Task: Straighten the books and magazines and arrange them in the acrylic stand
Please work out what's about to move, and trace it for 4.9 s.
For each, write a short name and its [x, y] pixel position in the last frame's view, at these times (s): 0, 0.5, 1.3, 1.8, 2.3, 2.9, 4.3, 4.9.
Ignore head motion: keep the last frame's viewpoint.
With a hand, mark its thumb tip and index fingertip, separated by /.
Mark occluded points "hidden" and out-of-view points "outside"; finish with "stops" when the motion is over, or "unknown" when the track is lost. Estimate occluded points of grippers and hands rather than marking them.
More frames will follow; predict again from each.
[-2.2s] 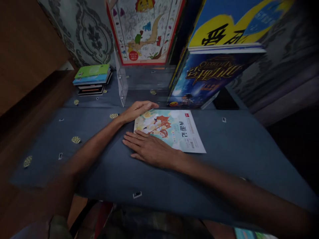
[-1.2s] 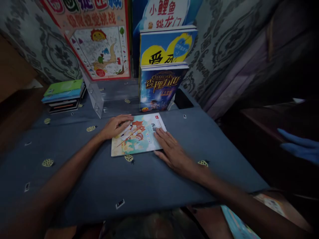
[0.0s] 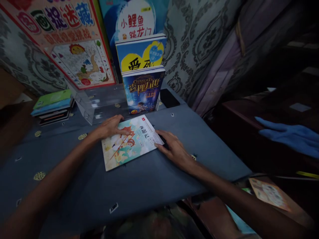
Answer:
illustrated Journey to the West book with teal back: [131, 141] [125, 133] [135, 152] [132, 153] [135, 155] [136, 155] [133, 145] [134, 145]
left hand: [130, 132]/[125, 122] [125, 116]/[114, 118] [136, 171]/[136, 173] [136, 176]/[135, 171] [137, 175]/[137, 167] [139, 154]/[138, 134] [114, 143]/[116, 137] [113, 140]/[114, 133]
right hand: [155, 143]/[152, 131] [151, 135]/[148, 126] [150, 143]/[140, 147] [110, 160]/[103, 146] [139, 142]/[136, 128] [140, 141]/[135, 128] [146, 124]/[137, 122] [130, 130]/[127, 122]

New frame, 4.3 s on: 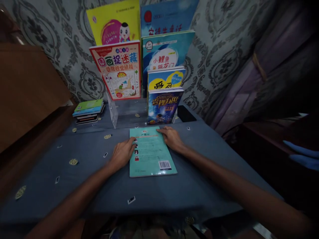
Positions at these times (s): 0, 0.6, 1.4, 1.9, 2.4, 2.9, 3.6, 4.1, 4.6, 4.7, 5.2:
left hand: [135, 144]/[136, 141] [134, 142]/[134, 137] [142, 139]/[145, 130] [143, 184]/[155, 164] [142, 181]/[154, 164] [146, 183]/[154, 158] [135, 139]/[138, 130] unknown
right hand: [164, 133]/[155, 131] [149, 136]/[147, 129] [155, 135]/[153, 128] [155, 136]/[152, 128] [156, 168]/[150, 150] [157, 170]/[152, 152] [157, 170]/[152, 151] [129, 198]/[123, 173] [161, 175]/[148, 163] [165, 162]/[156, 149] [156, 133]/[153, 128]

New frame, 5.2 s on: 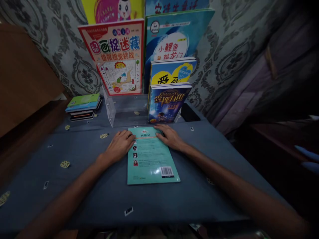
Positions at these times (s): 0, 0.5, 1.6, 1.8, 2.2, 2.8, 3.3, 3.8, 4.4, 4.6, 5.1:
illustrated Journey to the West book with teal back: [151, 153] [137, 164] [136, 162] [136, 161] [130, 155] [137, 143] [142, 137] [132, 139] [129, 136] [127, 135] [124, 123]
left hand: [135, 141]/[135, 139] [142, 145]/[143, 139] [146, 179]/[151, 165] [142, 184]/[150, 168] [128, 165]/[137, 159] [120, 141]/[124, 143] [113, 120]/[118, 125] [102, 124]/[113, 128] [105, 136]/[110, 135] [106, 136]/[110, 132] [104, 129]/[110, 114]
right hand: [157, 134]/[153, 127] [166, 161]/[163, 152] [140, 143]/[136, 135] [143, 147]/[139, 137] [154, 139]/[146, 145] [154, 152]/[151, 146] [153, 154]/[144, 146] [146, 149]/[141, 131] [150, 138]/[146, 132] [148, 135]/[144, 131] [143, 118]/[139, 112]

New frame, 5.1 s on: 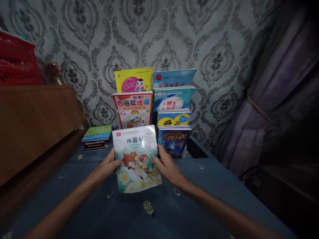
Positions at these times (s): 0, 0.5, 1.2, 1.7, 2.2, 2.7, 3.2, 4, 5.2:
illustrated Journey to the West book with teal back: [137, 159] [137, 118] [133, 95] [132, 97] [134, 103] [137, 106] [135, 106] [135, 108] [135, 112]
left hand: [121, 164]/[125, 149] [121, 129]/[125, 107] [123, 107]/[118, 85] [122, 108]/[118, 88] [123, 112]/[121, 95] [126, 117]/[124, 109] [124, 115]/[123, 107] [121, 112]/[121, 107] [121, 107]/[122, 106]
right hand: [153, 156]/[149, 150] [150, 125]/[150, 117] [149, 102]/[149, 94] [148, 105]/[147, 98] [147, 109]/[147, 102] [148, 113]/[148, 106] [149, 107]/[149, 101] [150, 93]/[147, 83] [150, 93]/[144, 94]

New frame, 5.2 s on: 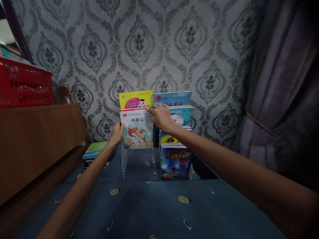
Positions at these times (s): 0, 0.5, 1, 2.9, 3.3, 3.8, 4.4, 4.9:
thin lime green book: [97, 147] [97, 147] [97, 147] hidden [98, 151] [96, 168] [102, 213] [145, 226]
right hand: [151, 113]/[146, 113] [150, 125]/[142, 120] [148, 168]/[139, 163] [149, 187]/[144, 186] [149, 188]/[143, 186] [148, 189]/[142, 189] [145, 195]/[138, 193] [152, 214]/[146, 211]

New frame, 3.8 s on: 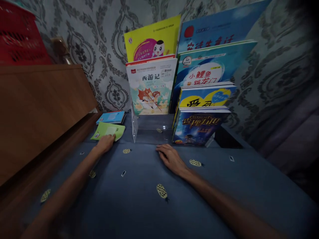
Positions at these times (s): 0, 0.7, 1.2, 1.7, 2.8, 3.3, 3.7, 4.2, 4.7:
thin lime green book: [108, 132] [116, 166] [155, 179] [158, 178] [159, 181] [159, 181] [161, 183] [164, 181] [163, 179]
left hand: [111, 139]/[114, 136] [121, 182]/[131, 172] [202, 221]/[200, 202] [143, 167]/[144, 155] unknown
right hand: [160, 152]/[154, 151] [156, 156]/[149, 154] [163, 172]/[156, 168] [165, 174]/[158, 163] [177, 173]/[170, 162] [177, 173]/[170, 162] [179, 177]/[174, 167] [184, 192]/[181, 194] [152, 160]/[147, 151]

